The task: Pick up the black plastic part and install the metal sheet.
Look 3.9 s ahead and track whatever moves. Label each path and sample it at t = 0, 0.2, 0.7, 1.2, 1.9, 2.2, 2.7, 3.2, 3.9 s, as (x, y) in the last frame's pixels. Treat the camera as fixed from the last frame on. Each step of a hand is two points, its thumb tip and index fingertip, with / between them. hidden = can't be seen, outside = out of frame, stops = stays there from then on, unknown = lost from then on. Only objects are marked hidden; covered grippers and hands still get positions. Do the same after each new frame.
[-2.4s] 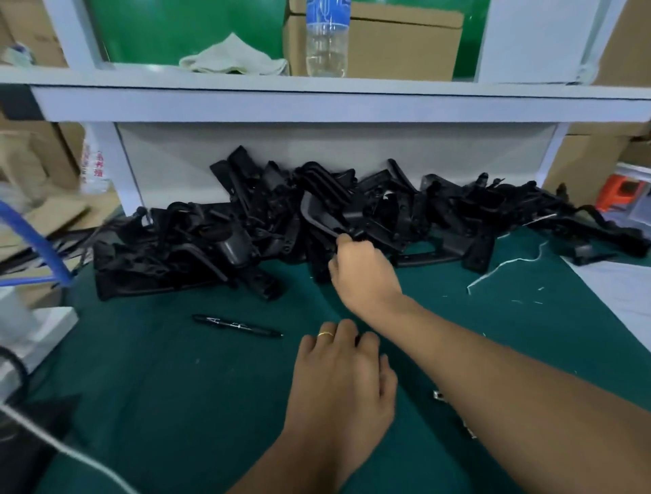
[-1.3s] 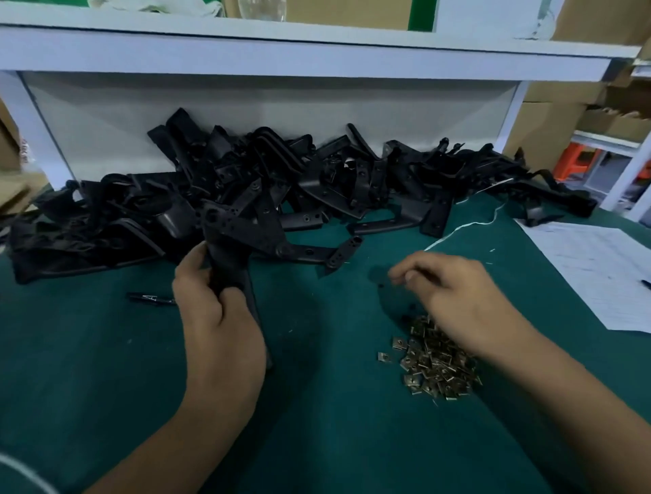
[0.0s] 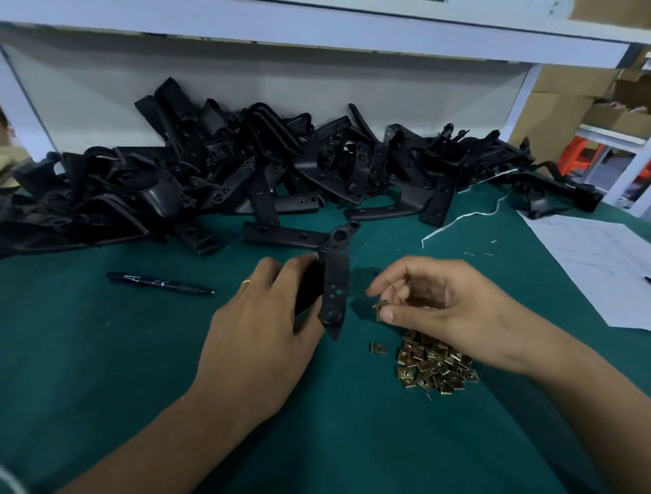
black plastic bracket: (328, 283) (335, 287) (339, 288) (349, 294) (347, 294) (346, 293) (326, 268) (326, 273) (329, 275)
small brass metal clip: (380, 309) (379, 303) (377, 285) (371, 271) (368, 269) (369, 268) (332, 243) (334, 251) (336, 250)
left hand: (329, 298)/(321, 251) (332, 300)/(324, 261) (331, 301)/(329, 251) (329, 301)/(334, 239) (326, 301)/(329, 240) (317, 309)/(334, 242) (308, 278)/(301, 216) (305, 285)/(300, 225) (302, 291)/(305, 226)
right hand: (383, 317)/(375, 300) (382, 313)/(371, 303) (385, 292)/(378, 273) (381, 258)/(373, 282) (380, 257)/(369, 288) (382, 273)/(363, 274) (358, 269)/(359, 280) (355, 295)/(355, 286) (360, 295)/(351, 277)

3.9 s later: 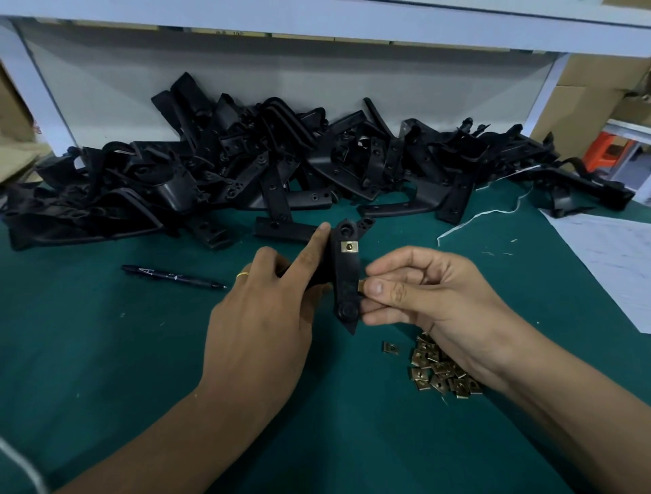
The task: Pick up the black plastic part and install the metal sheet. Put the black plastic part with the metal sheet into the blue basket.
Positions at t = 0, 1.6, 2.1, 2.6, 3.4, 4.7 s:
black plastic bracket: (295, 231) (295, 231) (295, 231) (295, 231) (341, 236) (353, 287)
small brass metal clip: (390, 348) (390, 348) (390, 348) (390, 348) (390, 348) (380, 269)

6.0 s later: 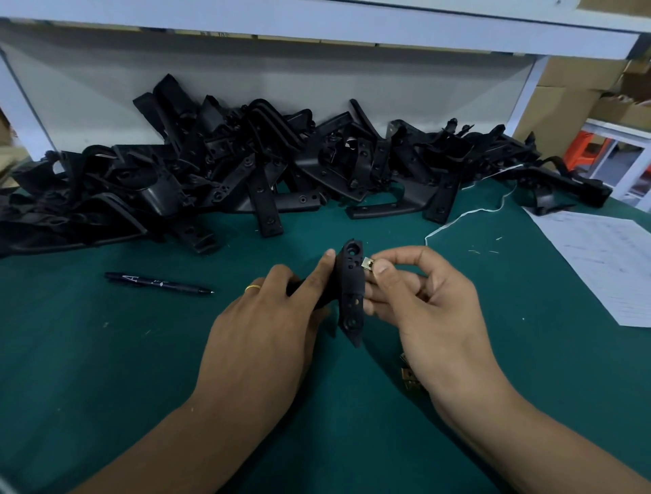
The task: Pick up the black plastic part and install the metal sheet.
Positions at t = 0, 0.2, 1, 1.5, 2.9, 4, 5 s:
black plastic bracket: (345, 287) (343, 289) (352, 308) (356, 300) (339, 286) (331, 284) (316, 271)
small brass metal clip: (367, 264) (366, 268) (370, 286) (372, 282) (348, 264) (345, 260) (323, 237)
small brass metal clip: hidden hidden hidden hidden (379, 287) (359, 303) (351, 295)
small brass metal clip: hidden hidden hidden hidden hidden (349, 314) (321, 342)
left hand: (323, 305)/(326, 246) (318, 303)/(326, 246) (316, 314)/(339, 259) (330, 309)/(341, 249) (316, 300)/(321, 241) (338, 309)/(326, 313) (328, 301)/(330, 282)
right hand: (381, 265)/(374, 264) (379, 268)/(372, 271) (371, 280)/(365, 258) (435, 224)/(411, 243) (379, 297)/(386, 288) (363, 310)/(361, 295) (358, 306)/(358, 293)

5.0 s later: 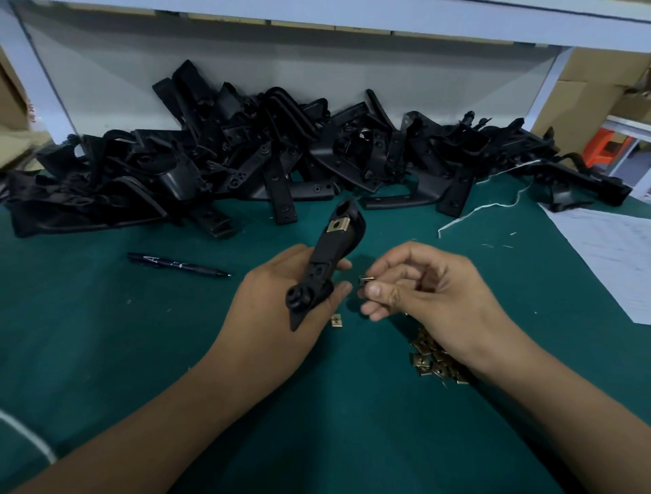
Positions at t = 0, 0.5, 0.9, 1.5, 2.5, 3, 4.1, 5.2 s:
black plastic bracket: (328, 260) (321, 262) (319, 264) (322, 269) (316, 268) (357, 277) (349, 258) (373, 276)
small brass metal clip: (339, 224) (336, 226) (333, 227) (336, 235) (328, 232) (376, 243) (358, 229) (387, 251)
small brass metal clip: (366, 281) (364, 287) (358, 289) (361, 288) (356, 283) (389, 251) (374, 270) (380, 296)
left hand: (344, 285)/(346, 268) (354, 290)/(351, 286) (346, 286)/(338, 306) (349, 293)/(345, 298) (343, 297)/(345, 284) (360, 295)/(347, 239) (327, 278)/(334, 221) (359, 289)/(374, 228)
right hand: (373, 291)/(373, 279) (357, 299)/(364, 289) (358, 301)/(362, 286) (363, 301)/(369, 280) (361, 295)/(359, 285) (400, 262)/(389, 245) (387, 279)/(377, 271) (383, 270)/(378, 286)

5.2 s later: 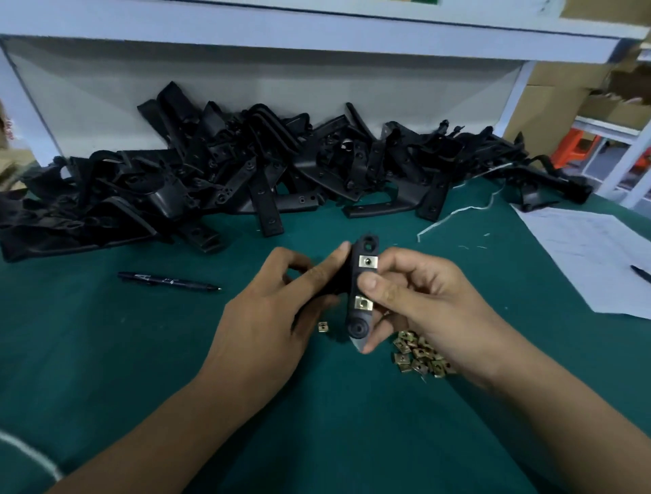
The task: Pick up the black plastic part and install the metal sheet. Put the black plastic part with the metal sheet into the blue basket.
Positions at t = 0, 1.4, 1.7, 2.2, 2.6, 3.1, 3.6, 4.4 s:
black plastic bracket: (264, 204) (264, 204) (264, 204) (260, 200) (296, 224) (266, 199) (255, 224) (316, 260)
small brass metal clip: (323, 327) (323, 327) (323, 327) (323, 327) (323, 327) (323, 328) (322, 329) (375, 250)

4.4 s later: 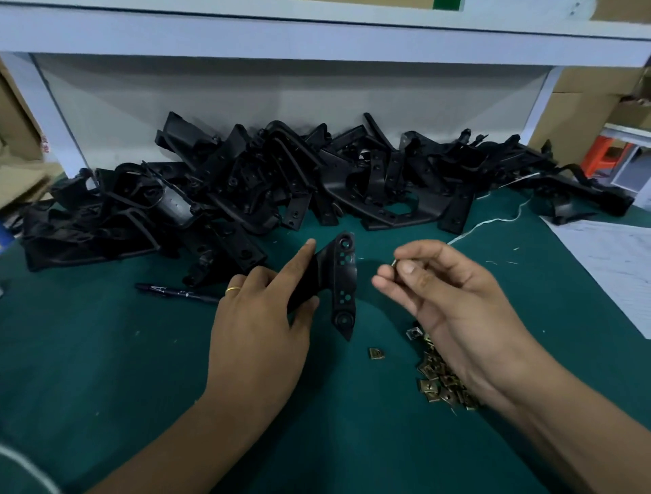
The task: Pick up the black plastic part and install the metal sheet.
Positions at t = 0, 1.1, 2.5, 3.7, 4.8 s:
black plastic bracket: (333, 275) (349, 287) (364, 308) (332, 267) (343, 273)
small brass metal clip: (396, 266) (393, 276) (391, 290) (342, 244) (353, 249)
small brass metal clip: (376, 353) (376, 353) (376, 353) (375, 295) (368, 290)
left hand: (313, 299)/(304, 237) (322, 305)/(320, 244) (338, 325)/(354, 264) (317, 297)/(305, 241) (322, 301)/(312, 242)
right hand: (403, 272)/(394, 257) (400, 272)/(390, 267) (401, 304)/(390, 292) (379, 307)/(372, 291) (378, 294)/(367, 285)

